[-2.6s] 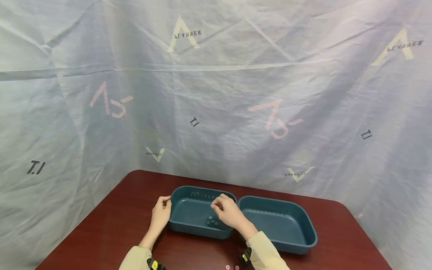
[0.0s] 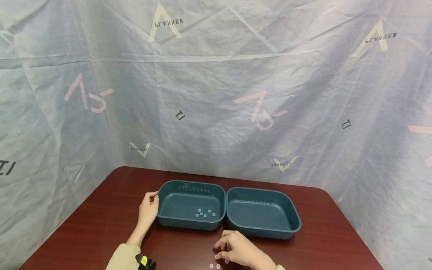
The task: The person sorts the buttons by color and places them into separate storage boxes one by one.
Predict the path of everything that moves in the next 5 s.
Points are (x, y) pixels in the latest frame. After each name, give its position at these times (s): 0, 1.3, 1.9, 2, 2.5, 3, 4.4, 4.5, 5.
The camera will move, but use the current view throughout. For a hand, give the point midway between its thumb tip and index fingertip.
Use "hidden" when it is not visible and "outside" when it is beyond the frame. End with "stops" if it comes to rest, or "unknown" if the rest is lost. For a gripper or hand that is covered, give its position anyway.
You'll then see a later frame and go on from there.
small pink button: (217, 257) (218, 257) (221, 243) (223, 241) (231, 223) (241, 212) (251, 210) (251, 210) (248, 221)
right hand: (215, 254) (219, 256) (223, 243) (224, 240) (232, 223) (243, 212) (254, 211) stops

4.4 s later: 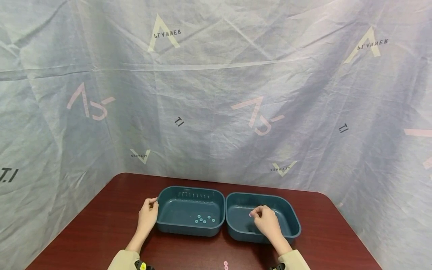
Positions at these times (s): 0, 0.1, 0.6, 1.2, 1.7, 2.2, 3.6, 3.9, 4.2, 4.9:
small pink button: (250, 214) (250, 215) (247, 225) stops
right hand: (253, 215) (253, 215) (252, 215) (250, 215) (245, 216) (238, 223) (225, 251) (225, 255) (225, 258) (225, 264)

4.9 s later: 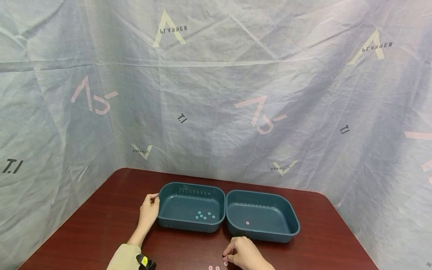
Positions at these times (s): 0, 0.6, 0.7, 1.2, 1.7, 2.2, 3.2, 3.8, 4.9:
small pink button: (225, 259) (225, 260) (225, 260) (226, 256) (226, 245) (231, 232) (246, 214) (254, 213) (257, 223)
right hand: (225, 260) (226, 262) (226, 262) (227, 257) (227, 245) (232, 232) (247, 214) (256, 212) (261, 211)

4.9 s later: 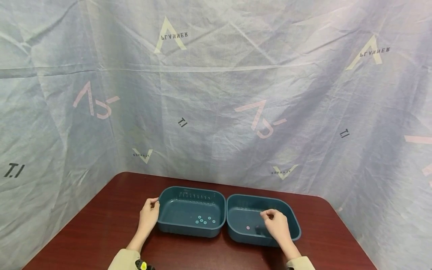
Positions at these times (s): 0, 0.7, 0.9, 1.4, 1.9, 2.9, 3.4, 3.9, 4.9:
right hand: (262, 215) (260, 215) (258, 216) (250, 219) (239, 226) (224, 246) (223, 259) (223, 269) outside

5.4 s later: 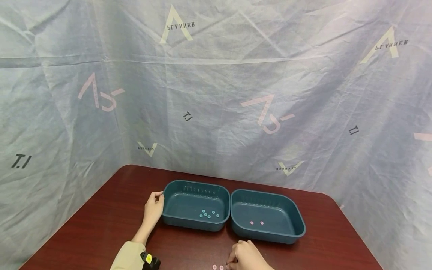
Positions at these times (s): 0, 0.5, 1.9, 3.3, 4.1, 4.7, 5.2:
small pink button: (228, 267) (229, 266) (241, 236) (262, 216) (269, 217) (270, 217) (267, 226)
right hand: (227, 268) (230, 265) (240, 237) (263, 217) (271, 217) stops

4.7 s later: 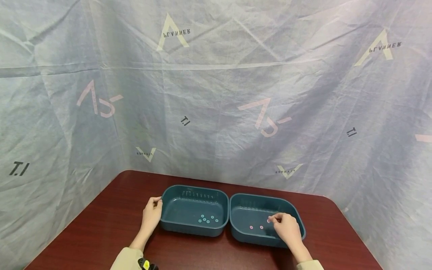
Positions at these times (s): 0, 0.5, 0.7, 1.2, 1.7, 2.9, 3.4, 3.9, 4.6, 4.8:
small pink button: (269, 221) (266, 229) stops
right hand: (272, 221) (272, 219) (271, 219) (264, 218) (250, 223) (220, 252) (214, 267) outside stops

